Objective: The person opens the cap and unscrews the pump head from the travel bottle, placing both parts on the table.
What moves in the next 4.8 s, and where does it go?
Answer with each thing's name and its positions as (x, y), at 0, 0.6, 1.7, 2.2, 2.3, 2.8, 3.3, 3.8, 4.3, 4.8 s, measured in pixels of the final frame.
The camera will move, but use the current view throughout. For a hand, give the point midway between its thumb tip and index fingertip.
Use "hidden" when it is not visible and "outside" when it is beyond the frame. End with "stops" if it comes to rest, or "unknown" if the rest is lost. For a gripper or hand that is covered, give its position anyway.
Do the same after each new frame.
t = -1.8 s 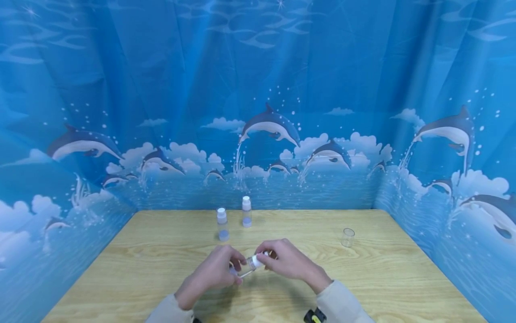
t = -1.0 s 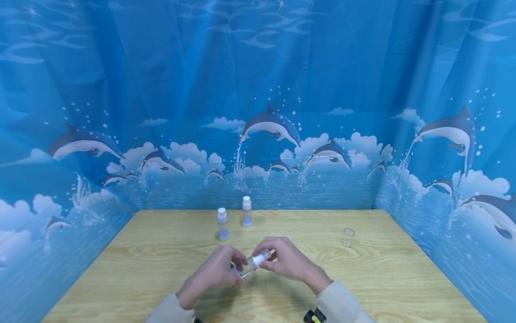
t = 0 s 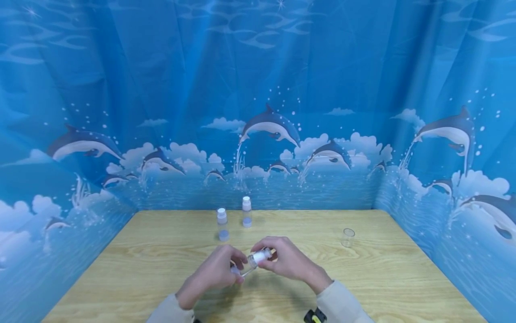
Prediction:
white pump head: (261, 257) (261, 256) (261, 257) (264, 255) (266, 254) (273, 246) (279, 242) (287, 238) (307, 245) (328, 243)
right hand: (254, 259) (253, 256) (255, 261) (257, 260) (258, 258) (264, 249) (270, 244) (281, 243) (301, 250) (323, 247)

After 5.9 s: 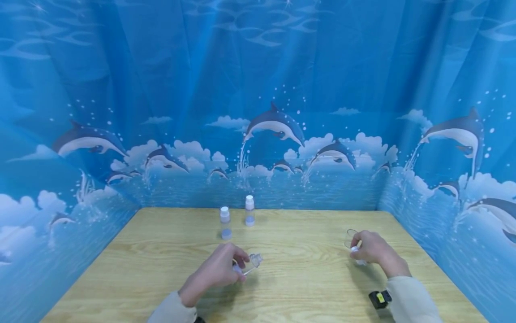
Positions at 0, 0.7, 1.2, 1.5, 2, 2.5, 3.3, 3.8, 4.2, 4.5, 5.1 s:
white pump head: (357, 254) (362, 265) stops
right hand: (352, 253) (355, 263) stops

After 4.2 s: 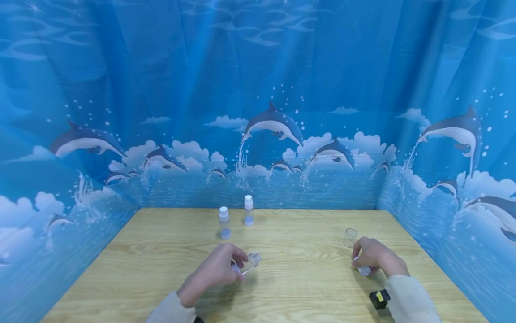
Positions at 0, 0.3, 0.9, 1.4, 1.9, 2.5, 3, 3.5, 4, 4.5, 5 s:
clear travel bottle body: (246, 265) (246, 265) (246, 265) (246, 264) (246, 264) (246, 264) (246, 264) (246, 264) (237, 255) (204, 239) (189, 243)
left hand: (245, 272) (246, 272) (246, 272) (245, 272) (245, 273) (245, 273) (245, 273) (246, 272) (236, 264) (205, 247) (188, 248)
right hand: (353, 263) (353, 263) (354, 263) (353, 263) (353, 263) (353, 263) (353, 263) (354, 263) (343, 250) (336, 251) (319, 257)

